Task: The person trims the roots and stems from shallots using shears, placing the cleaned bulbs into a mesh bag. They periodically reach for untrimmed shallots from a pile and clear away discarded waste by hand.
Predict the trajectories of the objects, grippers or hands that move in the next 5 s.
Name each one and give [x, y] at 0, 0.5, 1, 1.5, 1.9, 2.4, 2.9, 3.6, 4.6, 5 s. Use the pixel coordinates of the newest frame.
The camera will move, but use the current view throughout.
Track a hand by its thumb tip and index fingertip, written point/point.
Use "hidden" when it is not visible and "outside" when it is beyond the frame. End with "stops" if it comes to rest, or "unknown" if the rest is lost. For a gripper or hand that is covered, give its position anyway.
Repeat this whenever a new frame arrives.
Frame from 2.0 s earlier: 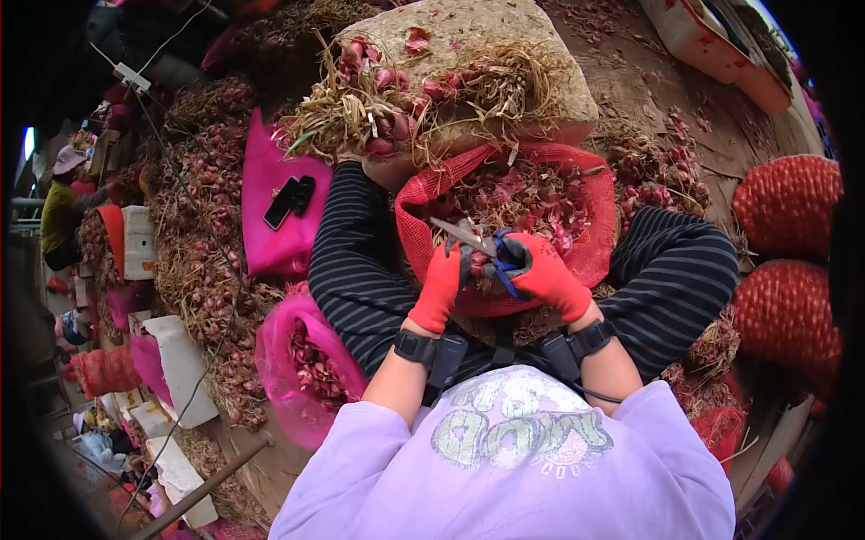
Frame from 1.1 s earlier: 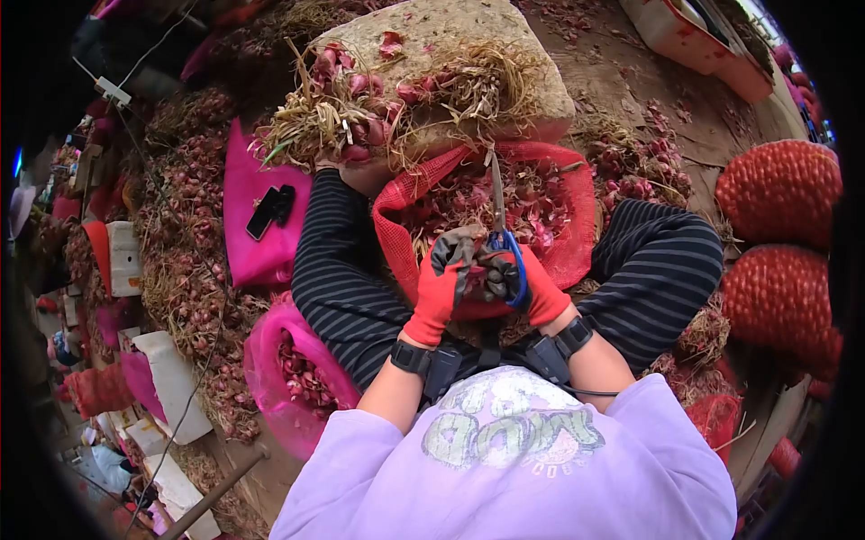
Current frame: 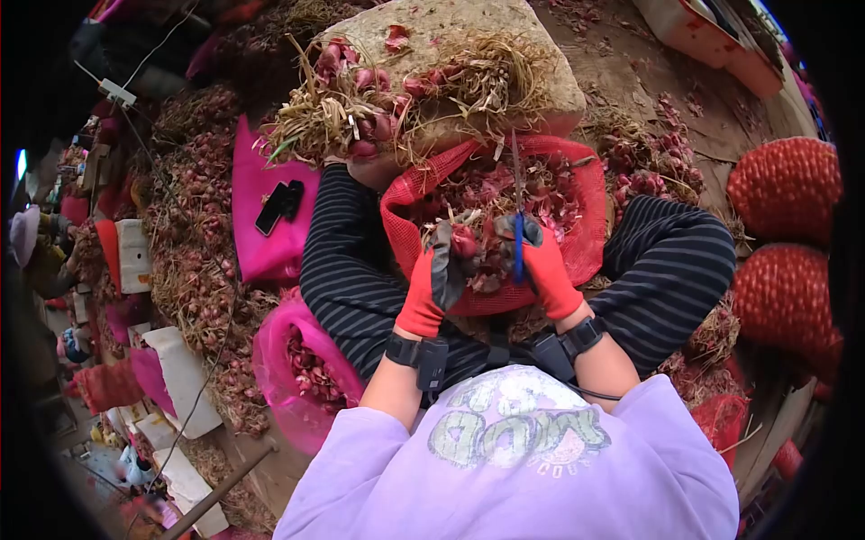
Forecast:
blue-handled scissors: [519, 212] [522, 215] [528, 211] [503, 219] [515, 215] [516, 222] [511, 214] [525, 215] [557, 199] [544, 203]
small cluster of red shallots: [465, 242] [484, 248] [485, 251] [470, 238] [485, 244] [485, 242] [488, 245] [498, 243] [515, 222] [497, 222]
left hand: [444, 228]/[466, 223] [478, 249]/[484, 232] [455, 263]/[460, 243] [442, 236]/[451, 217] [484, 266]/[482, 241] [484, 242]/[490, 232] [489, 238]/[495, 236] [488, 234]/[495, 230] [453, 218]/[434, 194] [480, 236]/[468, 208]
right hand: [504, 237]/[499, 226] [510, 241]/[499, 238] [517, 232]/[505, 233] [489, 244]/[491, 222] [500, 240]/[494, 226] [502, 245]/[508, 215] [499, 242]/[505, 219] [506, 233]/[502, 222] [535, 216]/[521, 213] [524, 213]/[502, 207]

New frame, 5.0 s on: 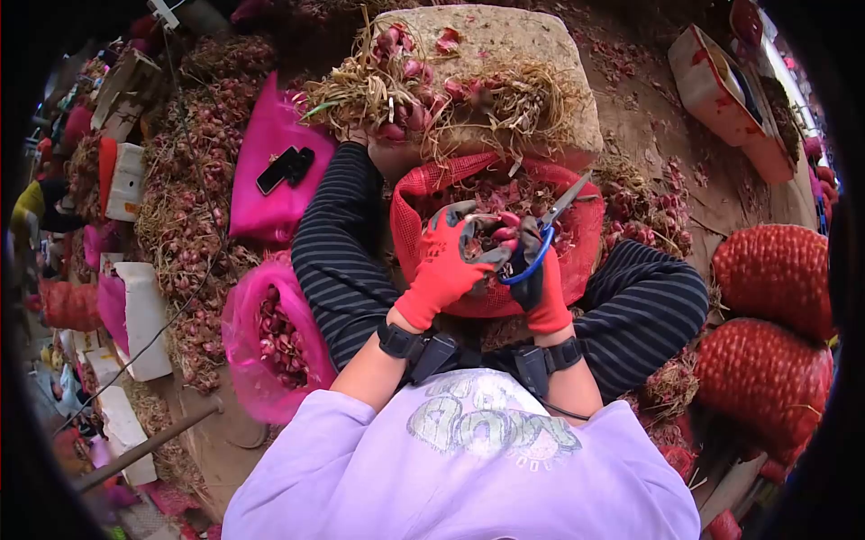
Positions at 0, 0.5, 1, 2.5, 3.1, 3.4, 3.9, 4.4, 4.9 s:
blue-handled scissors: [549, 223] [534, 233] [532, 231] [542, 228] [534, 229] [528, 233] [526, 234] [521, 233] [527, 230]
small cluster of red shallots: [503, 229] [496, 237] [493, 238] [488, 233] [495, 251] [490, 256] stops
left hand: [484, 239]/[480, 210] [484, 247]/[489, 231] [480, 244]/[484, 232] [460, 231]/[470, 213] [481, 258]/[481, 239] [470, 251]/[478, 240] [470, 252]/[480, 240] [458, 249]/[470, 246] [460, 241]/[472, 233]
right hand: [530, 228]/[509, 217] [507, 245]/[504, 234] [508, 246]/[502, 240] [524, 240]/[512, 232] [520, 244]/[511, 238] [512, 251]/[502, 244] [506, 255]/[499, 248] [497, 261]/[490, 252] [514, 245]/[498, 241]

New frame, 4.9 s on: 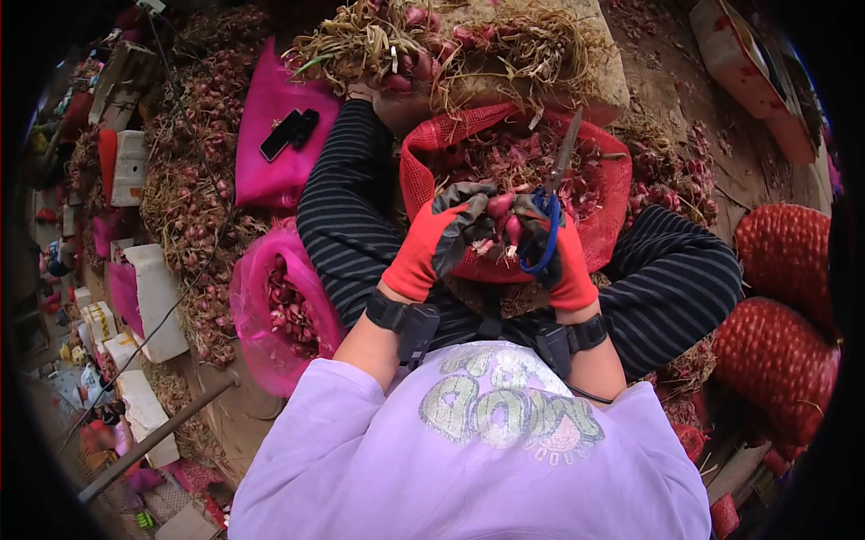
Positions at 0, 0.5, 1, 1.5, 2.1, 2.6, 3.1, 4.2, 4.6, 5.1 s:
blue-handled scissors: [553, 189] [549, 193] [542, 198] [541, 196] [546, 193] [563, 189] [562, 191] [566, 194] [570, 183] [560, 191]
small cluster of red shallots: [504, 213] [507, 223] [502, 222] [500, 229] [507, 226] [515, 215] [511, 212] [544, 205] [525, 202] [531, 207]
left hand: [477, 201]/[490, 192] [485, 224]/[494, 201] [491, 222]/[496, 203] [471, 226]/[487, 210] [484, 229]/[494, 201] [458, 196]/[443, 162] [500, 226]/[501, 199] [430, 222]/[439, 205] [283, 269]/[261, 245] [510, 227]/[513, 200]
right hand: [538, 206]/[519, 200] [526, 217]/[518, 210] [520, 223]/[512, 213] [521, 215]/[512, 219] [519, 232]/[512, 212] [535, 213]/[523, 198] [536, 214]/[521, 195] [544, 205]/[544, 191] [555, 208]/[539, 197] [539, 222]/[530, 210]

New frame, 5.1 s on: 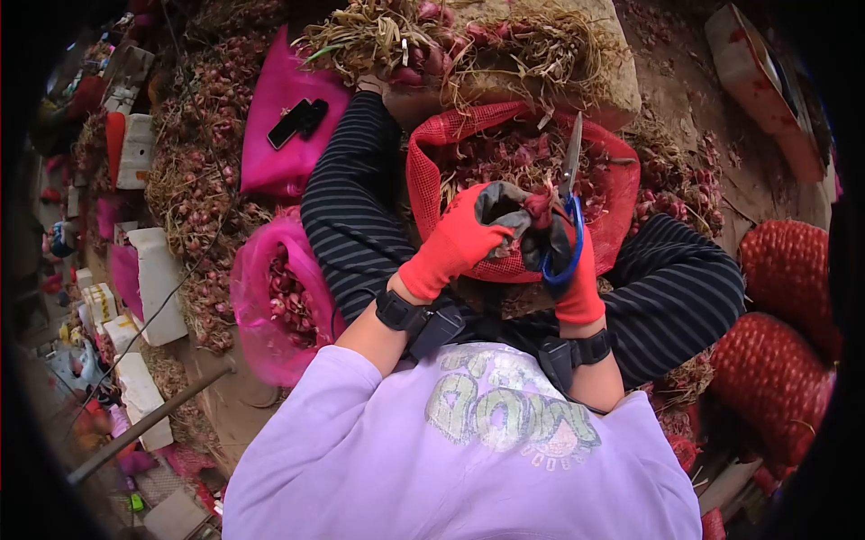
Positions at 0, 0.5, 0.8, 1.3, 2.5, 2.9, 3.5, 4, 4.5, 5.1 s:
blue-handled scissors: [566, 193] [574, 193] [550, 200] [558, 202] [584, 197] [563, 205] [568, 205] [550, 202] [543, 210] [511, 221]
small cluster of red shallots: [537, 208] [527, 204] [523, 201] [517, 204] [530, 198] [521, 201] [515, 223] [505, 214] [468, 176] [468, 186]
left hand: [514, 227]/[518, 200] [508, 219]/[516, 198] [500, 214]/[498, 188] [491, 209]/[506, 203] [493, 227]/[491, 193] [500, 231]/[501, 192] [441, 157]/[453, 156] [483, 229]/[494, 208] [460, 190]/[454, 161] [478, 210]/[462, 172]
right hand: [544, 224]/[535, 211] [547, 222]/[543, 204] [519, 225]/[532, 211] [535, 228]/[532, 203] [564, 222]/[554, 202] [522, 225]/[531, 207] [536, 244]/[532, 218] [529, 226]/[527, 210] [525, 230]/[532, 217] [505, 251]/[523, 224]

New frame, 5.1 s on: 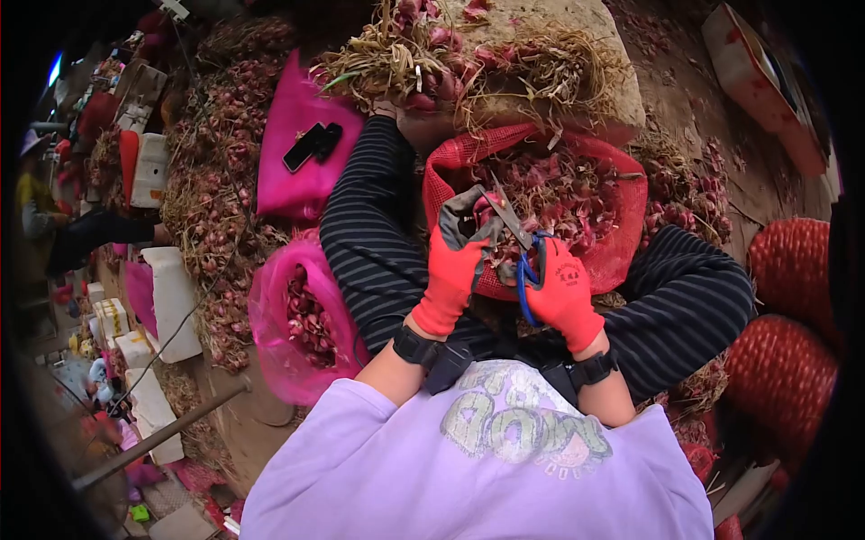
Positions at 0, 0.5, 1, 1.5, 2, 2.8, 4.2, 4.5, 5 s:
blue-handled scissors: [526, 240] [533, 235] [540, 236] [555, 224] [579, 233] [616, 182] [613, 181] [580, 189] [561, 194]
small cluster of red shallots: [484, 208] [489, 200] [454, 202] [291, 294] hidden hidden hidden hidden hidden
red shallots with dry stems: [491, 55] [491, 55] [491, 55] [491, 55] [491, 55] [498, 43] [547, 208] [540, 227] [526, 243]
left hand: [494, 230]/[478, 195] [489, 215]/[481, 181] [438, 219]/[469, 191] [273, 306]/[295, 291] [278, 295]/[289, 289] [508, 57]/[503, 48] [520, 206]/[517, 181] [539, 240]/[543, 228] [509, 226]/[520, 234]
right hand: [521, 269]/[537, 243] [522, 262]/[532, 247] [526, 264]/[528, 251] [540, 251]/[533, 246] [578, 268]/[599, 231] [639, 204]/[647, 185] [589, 240]/[586, 231] [563, 231]/[557, 216] [546, 240]/[539, 226]

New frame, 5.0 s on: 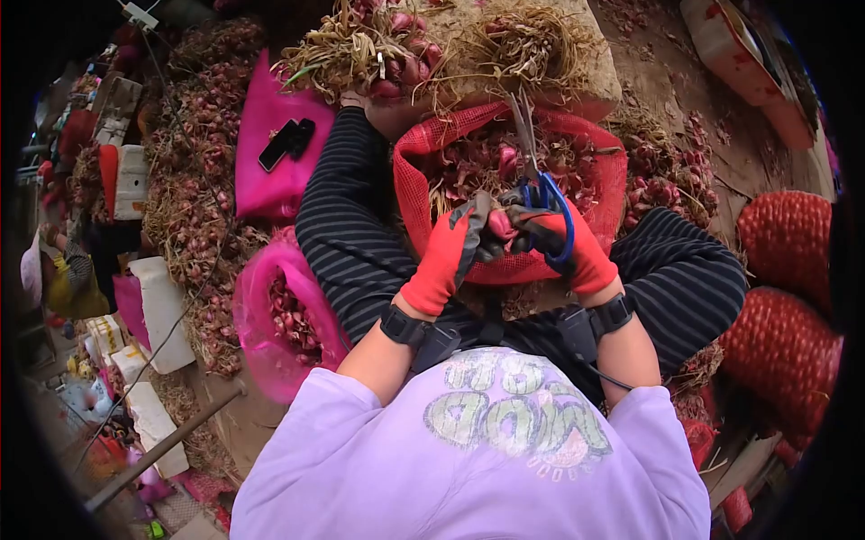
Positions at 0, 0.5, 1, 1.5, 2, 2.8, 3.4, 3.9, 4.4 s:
blue-handled scissors: [532, 171] [542, 168] [509, 197] [527, 189] [503, 211] [532, 186] [545, 182] [529, 194] [509, 214]
red shallots with dry stems: [500, 224] [498, 230] [489, 233] [469, 206] [452, 205] [485, 209] [499, 212] [473, 200] [444, 191]
left hand: [481, 209]/[494, 215] [488, 238]/[491, 232] [488, 242]/[486, 230] [456, 206]/[465, 199] [444, 205]/[456, 182] [473, 213]/[481, 195] [493, 229]/[504, 215] [452, 194]/[469, 186] [427, 187]/[438, 173]
right hand: [519, 220]/[512, 206] [524, 214]/[516, 195] [498, 227]/[499, 211] [513, 222]/[520, 197] [506, 236]/[519, 209] [518, 210]/[516, 201] [519, 208]/[519, 206] [510, 225]/[515, 201] [507, 239]/[522, 218]

